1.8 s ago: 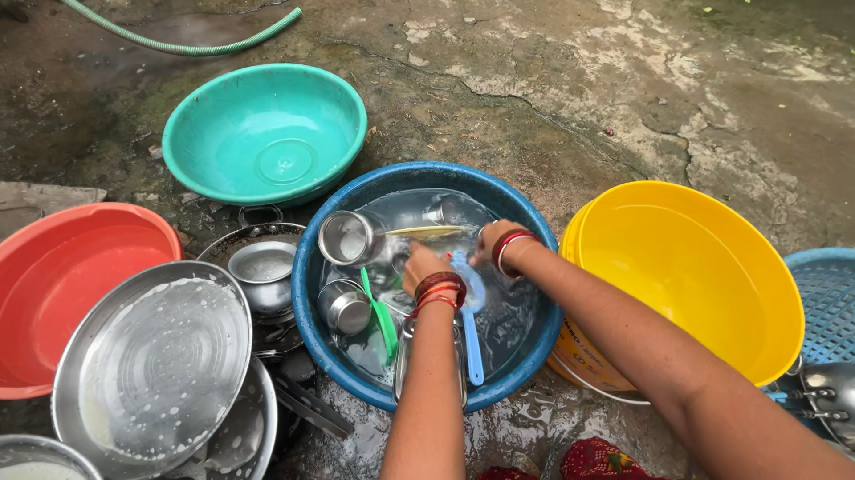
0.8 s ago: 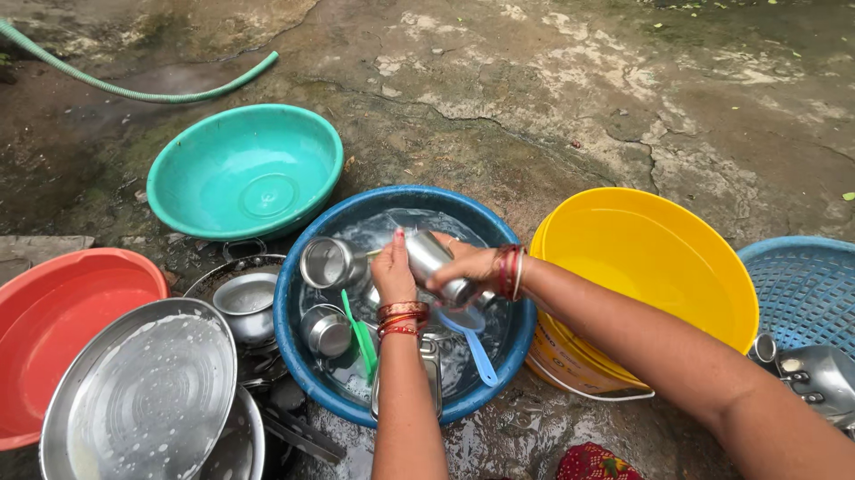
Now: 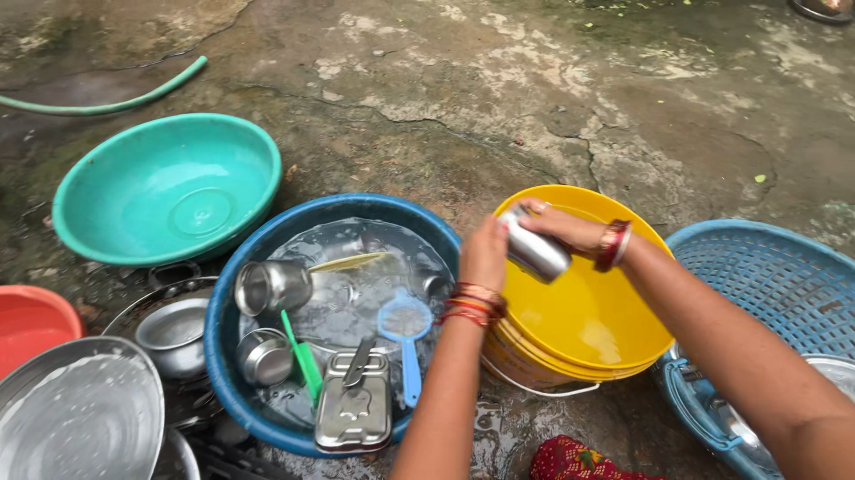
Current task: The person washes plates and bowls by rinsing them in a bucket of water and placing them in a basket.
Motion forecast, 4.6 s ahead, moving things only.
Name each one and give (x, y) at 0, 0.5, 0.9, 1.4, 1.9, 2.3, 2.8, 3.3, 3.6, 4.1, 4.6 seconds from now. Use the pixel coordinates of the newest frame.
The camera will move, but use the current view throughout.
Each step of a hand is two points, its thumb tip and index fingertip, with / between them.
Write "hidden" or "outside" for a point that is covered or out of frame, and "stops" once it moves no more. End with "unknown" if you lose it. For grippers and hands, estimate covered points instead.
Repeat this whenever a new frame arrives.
steel tumbler: (534, 247) (550, 272) (583, 267) (567, 282) (609, 265) (773, 272) (665, 316) (688, 321) (704, 325) stops
left hand: (502, 223)/(497, 228) (533, 274)/(528, 271) (529, 234)/(541, 244) (559, 291)/(541, 270) (577, 243)/(570, 250) (725, 292)/(709, 250) (688, 360)/(686, 335) (675, 274)/(684, 225) (448, 267)/(432, 239) (373, 290)/(349, 287) (403, 302)/(357, 293)
right hand: (518, 223)/(510, 216) (536, 301)/(528, 266) (568, 231)/(549, 254) (548, 280)/(556, 267) (608, 261)/(600, 242) (774, 293)/(758, 263) (682, 318)/(695, 313) (669, 227)/(663, 216) (438, 260)/(422, 246) (404, 284)/(433, 267) (403, 292)/(393, 252)

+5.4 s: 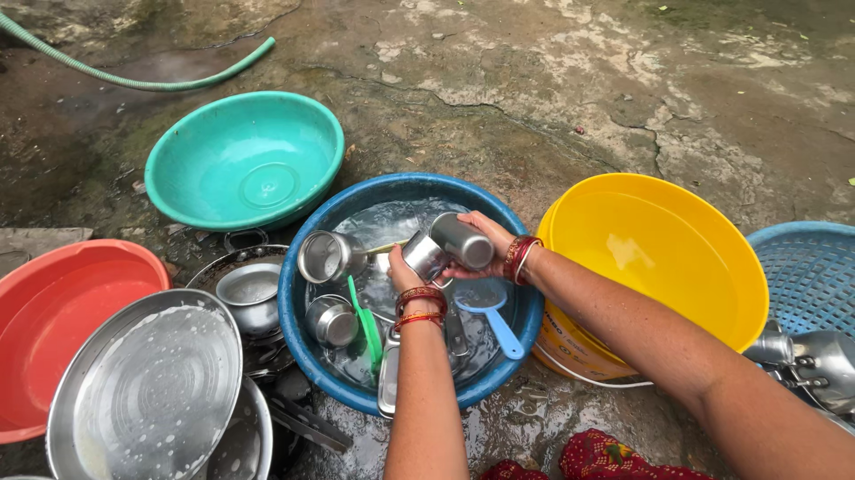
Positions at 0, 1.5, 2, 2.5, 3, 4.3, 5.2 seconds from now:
steel tumbler: (461, 240) (655, 227) (636, 270) (689, 272) (648, 289) (673, 249) (651, 266)
small steel mug with handle: (422, 255) (586, 249) (601, 279) (614, 304) hidden hidden hidden
left hand: (394, 243)/(408, 243) (587, 222)/(566, 226) (583, 272)/(580, 278) (619, 263)/(588, 248) (590, 247)/(583, 257) (607, 224)/(603, 238) (611, 278)/(600, 280)
right hand: (461, 215)/(448, 242) (597, 208)/(594, 191) (601, 276)/(605, 265) (640, 235)/(611, 257) (622, 258)/(614, 237) (618, 276)/(620, 221) (613, 303)/(614, 266)

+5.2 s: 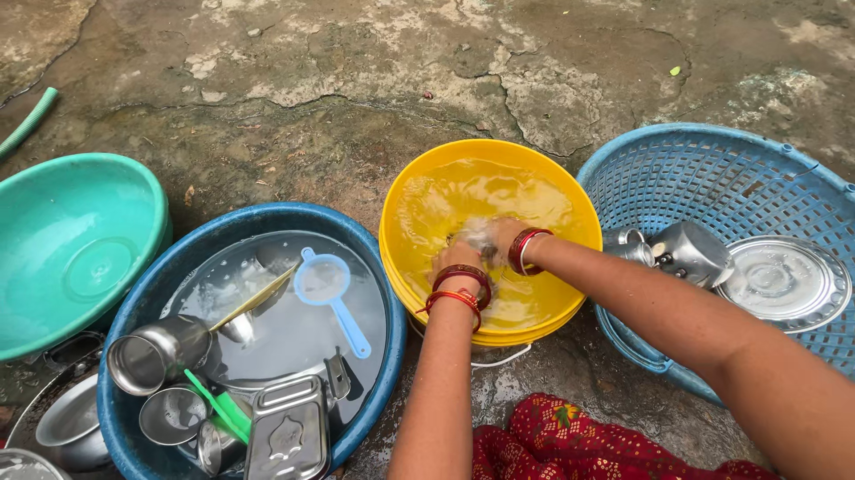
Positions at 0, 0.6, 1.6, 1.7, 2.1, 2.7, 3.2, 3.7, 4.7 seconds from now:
steel tumbler: (478, 244) (523, 228) (652, 321) (645, 313) (656, 300) stops
small steel mug with handle: hidden hidden (466, 305) (466, 305) (466, 305) (472, 262) (476, 227) (476, 220) (475, 206)
left hand: (476, 250)/(468, 254) (483, 233)/(478, 244) (646, 299)/(628, 283) (651, 305)/(636, 290) (575, 255)/(575, 255) (462, 230)/(448, 223) (454, 221)/(453, 231) (428, 218)/(463, 234) (448, 182)/(456, 198)
right hand: (492, 269)/(483, 232) (522, 241)/(539, 202) (640, 316)/(650, 299) (638, 312)/(640, 288) (640, 229)/(658, 229) (487, 308)/(472, 280) (482, 212)/(473, 216) (469, 253)/(461, 235) (483, 216)/(475, 210)

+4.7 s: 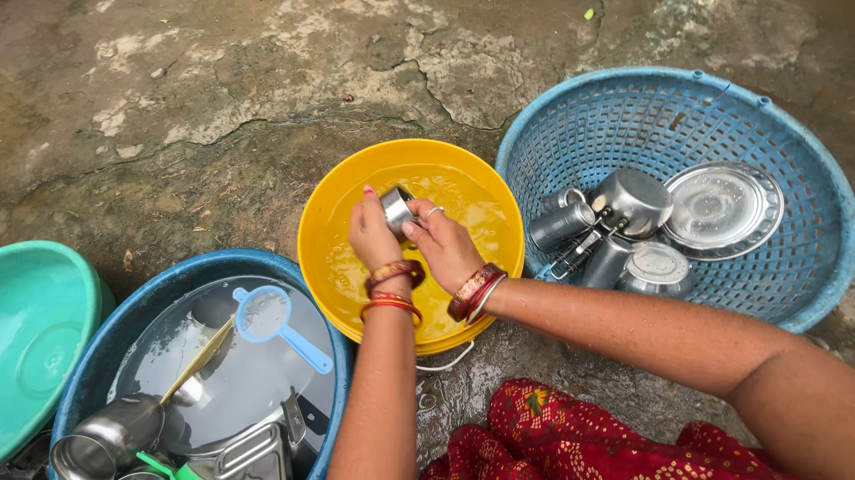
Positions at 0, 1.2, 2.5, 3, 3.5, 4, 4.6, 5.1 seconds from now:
small steel mug with handle: (398, 211) (590, 279) hidden hidden hidden hidden (587, 279) (587, 279)
small cream and pink plate: (199, 360) (199, 360) (191, 363) (168, 388) (186, 321) (409, 234) (378, 247) (417, 242)
left hand: (368, 191)/(383, 204) (589, 237)/(573, 252) (224, 355)/(218, 350) (200, 379)/(228, 362) (149, 352)/(183, 324) (384, 247)/(383, 261) (319, 249)/(330, 240) (439, 265)/(387, 207)
right hand: (406, 220)/(399, 215) (585, 271)/(591, 278) (214, 346)/(191, 336) (222, 407)/(216, 403) (176, 307)/(178, 252) (403, 245)/(405, 229) (343, 241)/(364, 202) (424, 241)/(431, 226)

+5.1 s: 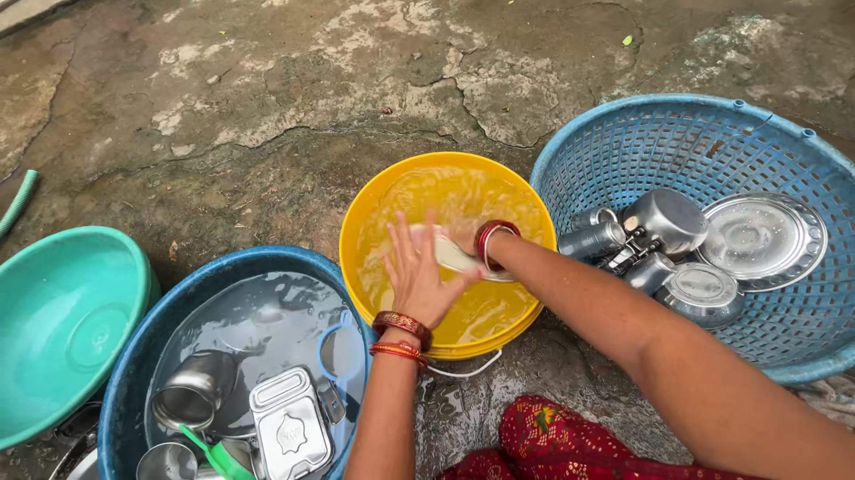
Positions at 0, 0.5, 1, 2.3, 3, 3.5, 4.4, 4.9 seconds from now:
small cream and pink plate: (452, 249) (465, 254) (421, 264) (704, 321) (675, 341) stops
round steel pot with flared rim: (194, 391) (194, 391) (194, 391) (194, 391) (194, 391) (194, 391) (242, 377) (273, 336)
left hand: (475, 271)/(427, 213) (447, 275)/(431, 269) (386, 256)/(385, 249) (677, 308)/(656, 331) (557, 253)/(534, 215) (276, 337)/(242, 324) (256, 377)/(231, 341) (202, 350)/(225, 341)
right hand: (457, 249)/(465, 235) (458, 204)/(450, 219) (414, 229)/(401, 231) (727, 351)/(690, 322) (572, 267)/(542, 200) (314, 342)/(269, 308) (287, 361)/(285, 342) (226, 298)/(247, 333)

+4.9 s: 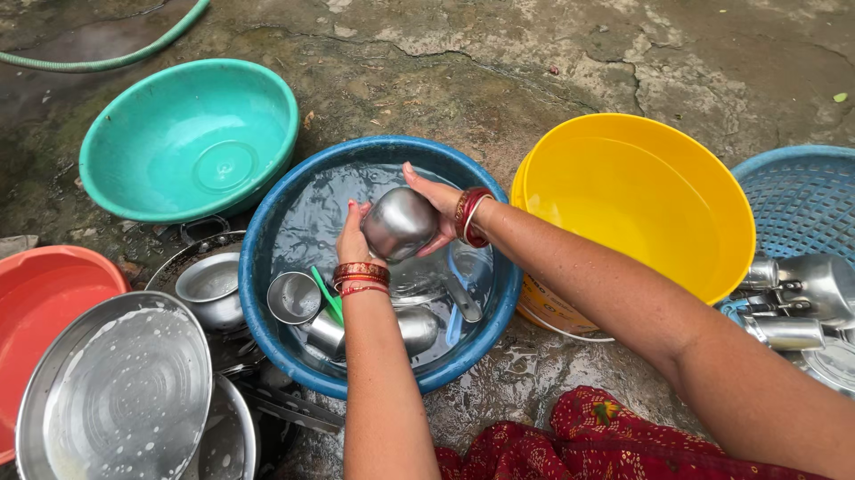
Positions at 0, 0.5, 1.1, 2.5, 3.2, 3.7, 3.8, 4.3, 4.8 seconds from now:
round steel pot with flared rim: (399, 223) (610, 232) (587, 215) (600, 214) (814, 201) (770, 298) (759, 298) (787, 299) hidden
left hand: (351, 203)/(368, 206) (595, 191)/(589, 183) (578, 195)/(552, 192) (562, 178)/(571, 182) (729, 192)/(715, 185) (736, 301)/(727, 283) (733, 301)/(722, 281) (759, 285)/(768, 257) (460, 208)/(444, 172)
right hand: (407, 165)/(396, 207) (612, 217)/(588, 210) (578, 202)/(586, 201) (608, 185)/(598, 195) (805, 205)/(819, 171) (741, 286)/(727, 274) (731, 291)/(726, 270) (751, 256)/(764, 221) (452, 194)/(459, 182)

